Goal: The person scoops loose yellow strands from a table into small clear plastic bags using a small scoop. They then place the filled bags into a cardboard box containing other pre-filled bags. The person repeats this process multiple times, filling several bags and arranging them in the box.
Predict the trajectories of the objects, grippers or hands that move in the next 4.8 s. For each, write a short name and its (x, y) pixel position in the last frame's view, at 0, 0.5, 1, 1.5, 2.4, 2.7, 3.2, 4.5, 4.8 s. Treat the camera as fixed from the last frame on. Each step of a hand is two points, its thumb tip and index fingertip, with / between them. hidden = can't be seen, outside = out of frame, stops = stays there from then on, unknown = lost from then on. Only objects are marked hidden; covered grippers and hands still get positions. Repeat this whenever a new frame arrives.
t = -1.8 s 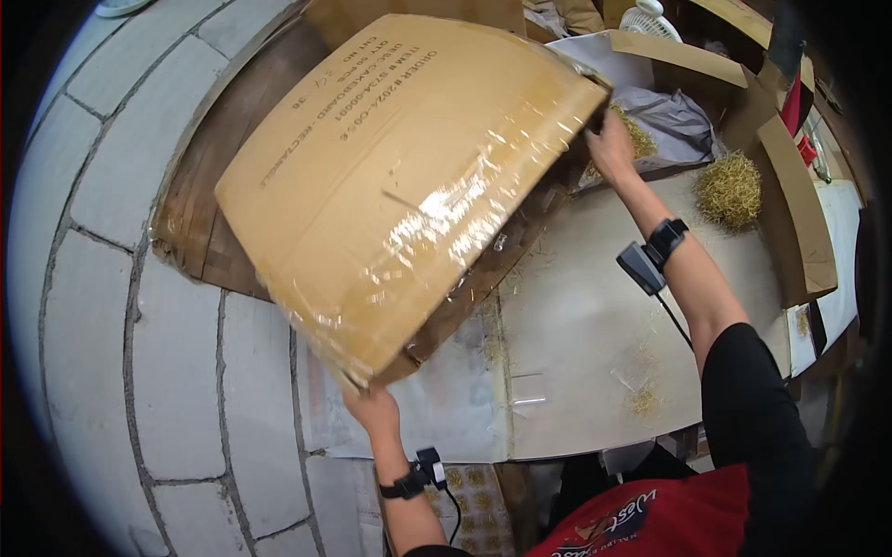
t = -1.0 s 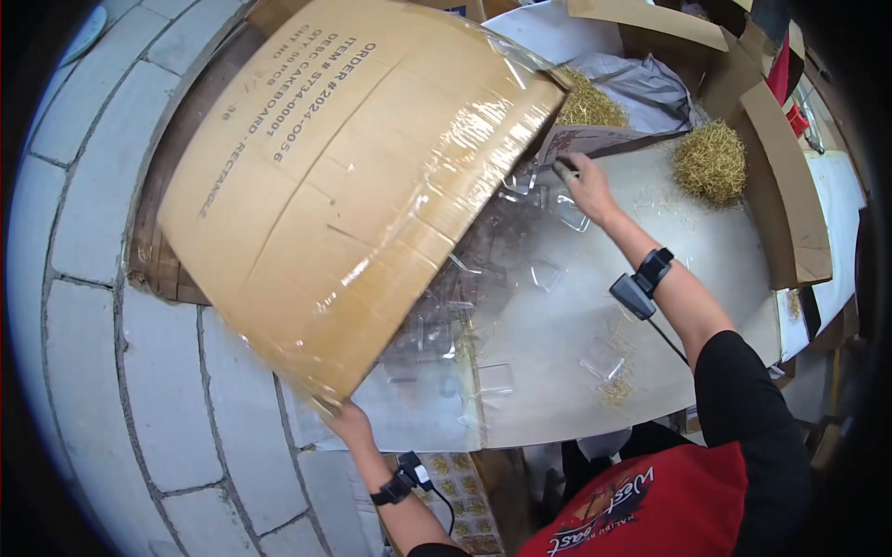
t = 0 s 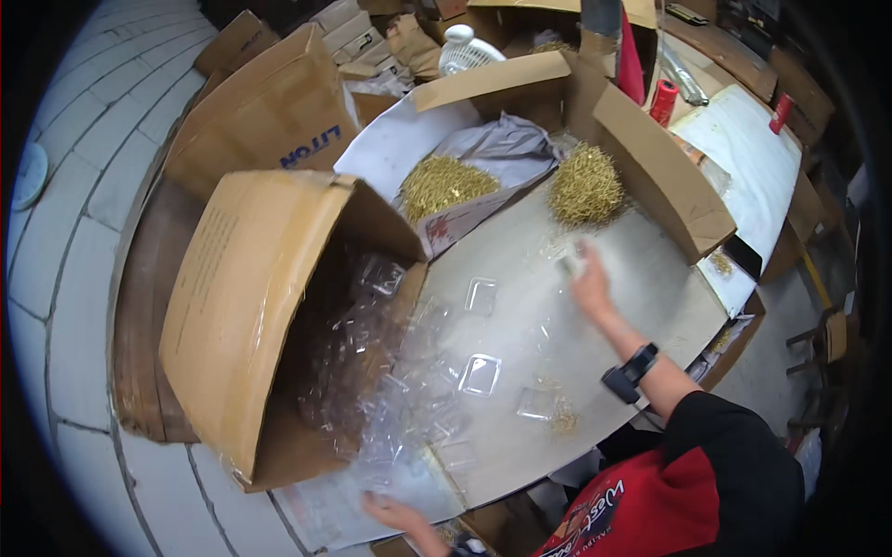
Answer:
tangled clump of gold strands: (585, 188) (582, 188) (574, 267) (555, 308) (593, 271) (607, 248) (603, 251) (563, 244) (566, 241)
left hand: (382, 497)/(363, 492) (555, 426)/(545, 403) (535, 445)/(527, 428) (519, 447)/(510, 429) stops
right hand: (560, 261)/(579, 242) (590, 154)/(618, 145) (589, 251)/(602, 233) (557, 264)/(563, 241) (616, 212)/(615, 213) (638, 207)/(630, 209) (638, 254)/(626, 245) (589, 207)/(586, 217) (581, 217)/(578, 219)

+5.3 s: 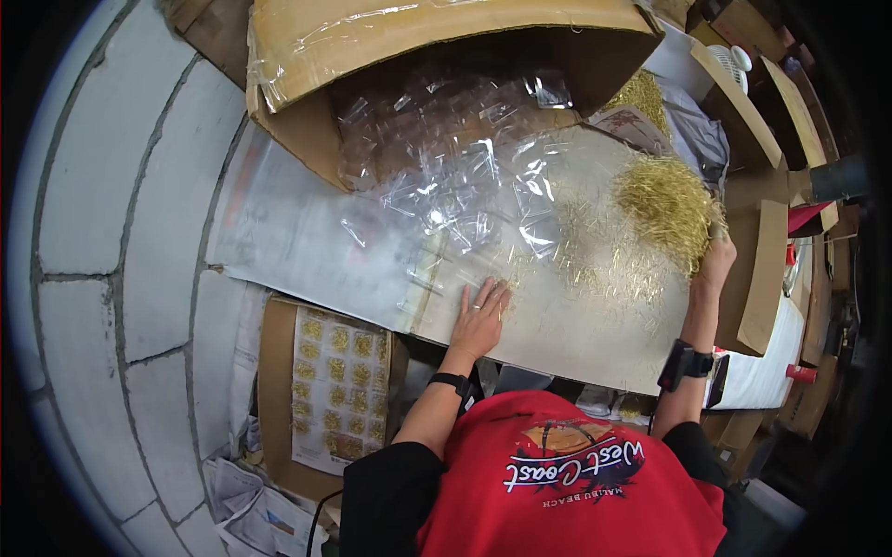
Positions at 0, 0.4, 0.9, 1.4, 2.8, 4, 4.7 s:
tangled clump of gold strands: (668, 206) (634, 168) (616, 148) (652, 152) (727, 228) (704, 230) (703, 231)
left hand: (496, 316)/(506, 291) (497, 315)/(508, 290) (499, 319)/(509, 292) (500, 318)/(509, 292) (486, 320)/(497, 294) (491, 327)/(506, 312) (536, 340)/(540, 343)
right hand: (716, 218)/(704, 213) (683, 184)/(672, 182) (664, 162)/(653, 157) (691, 167)/(678, 162) (743, 213)/(750, 226) (724, 237)/(731, 224) (693, 249)/(690, 256)

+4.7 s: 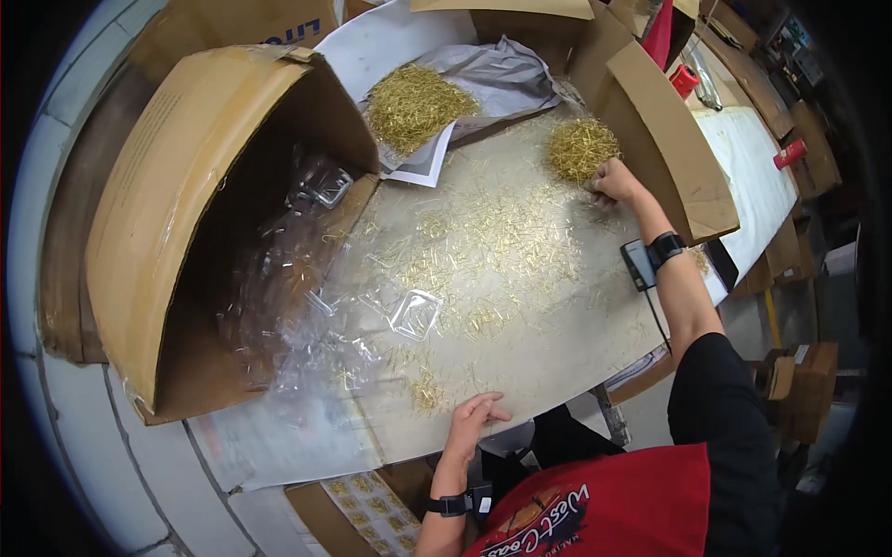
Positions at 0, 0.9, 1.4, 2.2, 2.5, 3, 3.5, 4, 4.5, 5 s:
left hand: (489, 401)/(500, 396) (547, 327)/(554, 322) (579, 196)/(581, 205) (571, 203)/(570, 211) (568, 224)/(569, 225) (563, 372)/(566, 362) (521, 447)/(522, 445) (541, 510)/(543, 511) (540, 504)/(543, 509) (551, 496)/(555, 500)
right hand: (586, 178)/(590, 187) (591, 188)/(591, 192) (589, 203)/(587, 206) (597, 194)/(592, 202) (637, 236)/(601, 265) (569, 326)/(522, 356) (527, 421)/(473, 437) (535, 495)/(506, 516) (535, 494)/(510, 505) (546, 489)/(533, 489)

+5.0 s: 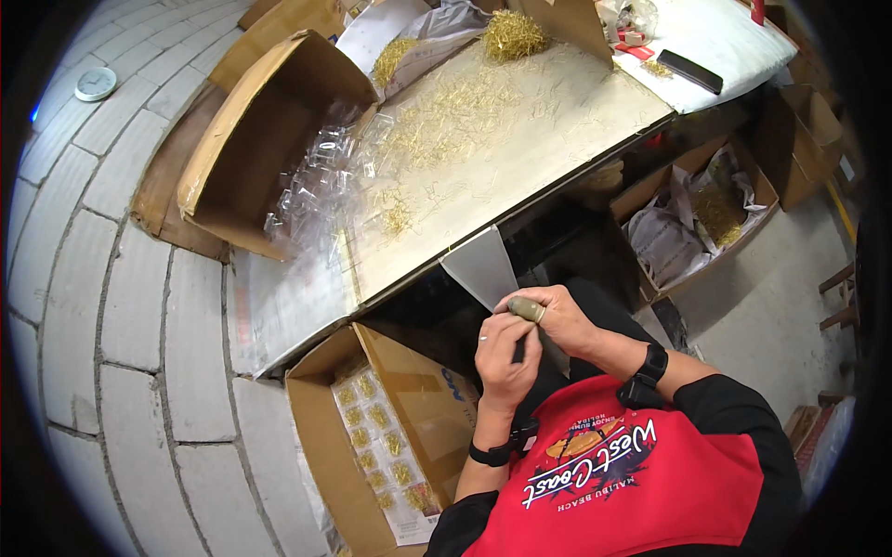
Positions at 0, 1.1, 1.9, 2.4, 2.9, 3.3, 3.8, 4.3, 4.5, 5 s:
small clear plastic pack: hidden (340, 281) (466, 335) (530, 322) (527, 334) (511, 348) (518, 345) (508, 353) stops
small batch of gold strands: (397, 217) (396, 218) (470, 201) (485, 284) (524, 333) (511, 349) (516, 346) (507, 354) stops
left hand: (530, 328)/(528, 325) (347, 282)/(336, 292) (455, 343)/(451, 325) (498, 304)/(520, 298) (500, 323)/(523, 319) (499, 341)/(505, 336) (506, 337)/(509, 331) (498, 344)/(501, 339) (497, 343)/(502, 338) (484, 342)/(504, 338)
right hand: (513, 304)/(502, 314) (427, 225)/(414, 224) (487, 179)/(483, 165) (491, 260)/(465, 247) (534, 318)/(512, 309) (564, 181)/(557, 162) (525, 161)/(542, 131) (595, 116)/(598, 99) (625, 84)/(632, 72) (576, 132)/(587, 110)

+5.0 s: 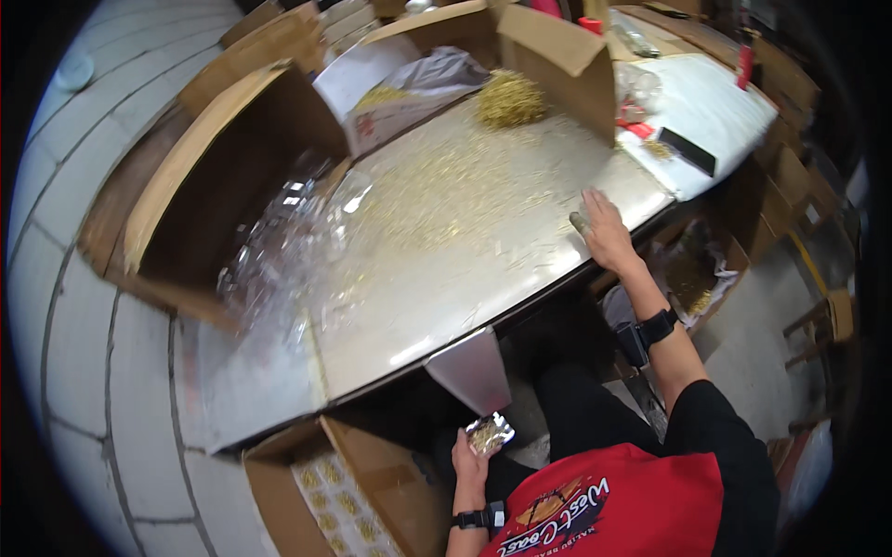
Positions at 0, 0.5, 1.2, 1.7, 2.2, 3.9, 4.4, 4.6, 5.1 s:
small clear plastic pack: (488, 434) (508, 416) (510, 412) (509, 441) (491, 444) (507, 413) (505, 434) (499, 442) (492, 441)
small batch of gold strands: (485, 436) (505, 417) (509, 412) (507, 442) (489, 446) (508, 413) (504, 435) (498, 443) (490, 442)
left hand: (459, 430)/(479, 424) (476, 401)/(494, 397) (476, 396)/(497, 389) (486, 421)/(504, 420) (463, 427)/(482, 418) (479, 398)/(495, 392) (485, 421)/(497, 417) (479, 426)/(492, 418) (459, 427)/(484, 420)
right hand: (574, 218)/(586, 194) (467, 281)/(469, 258) (497, 390)/(469, 379) (522, 428)/(499, 425) (513, 437)/(482, 431) (467, 362)/(450, 341) (533, 415)/(514, 403) (506, 426)/(487, 409) (498, 428)/(489, 422)

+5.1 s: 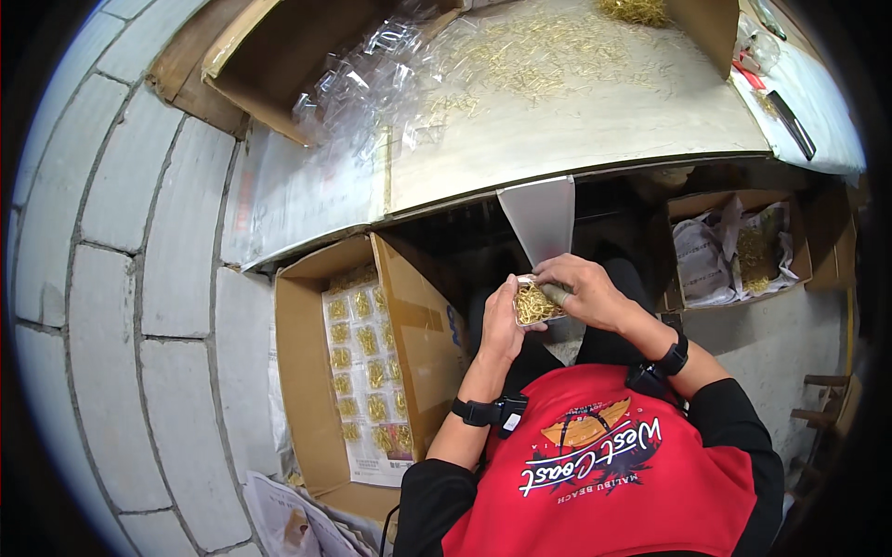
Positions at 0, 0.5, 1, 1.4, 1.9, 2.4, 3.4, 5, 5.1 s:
small clear plastic pack: (538, 302) (543, 306) (539, 301) (449, 291) (430, 319) (363, 356) (393, 354) (385, 485) (387, 486)
small batch of gold strands: (535, 304) (540, 307) (537, 301) (446, 292) (429, 319) (362, 357) (393, 355) hidden hidden
left hand: (510, 277)/(536, 279) (515, 276)/(539, 282) (500, 270)/(537, 277) (416, 271)/(436, 269) (400, 304)/(418, 300) (332, 349)/(347, 344) (367, 350)/(383, 341) (376, 478)/(379, 475) (378, 481)/(382, 480)
right hand: (549, 289)/(542, 278) (540, 283)/(534, 277) (544, 268)/(533, 259) (513, 254)/(502, 256) (442, 304)/(448, 303) (443, 302)/(445, 309) (396, 330)/(415, 340) (495, 293)/(500, 298) (500, 295)/(504, 300)

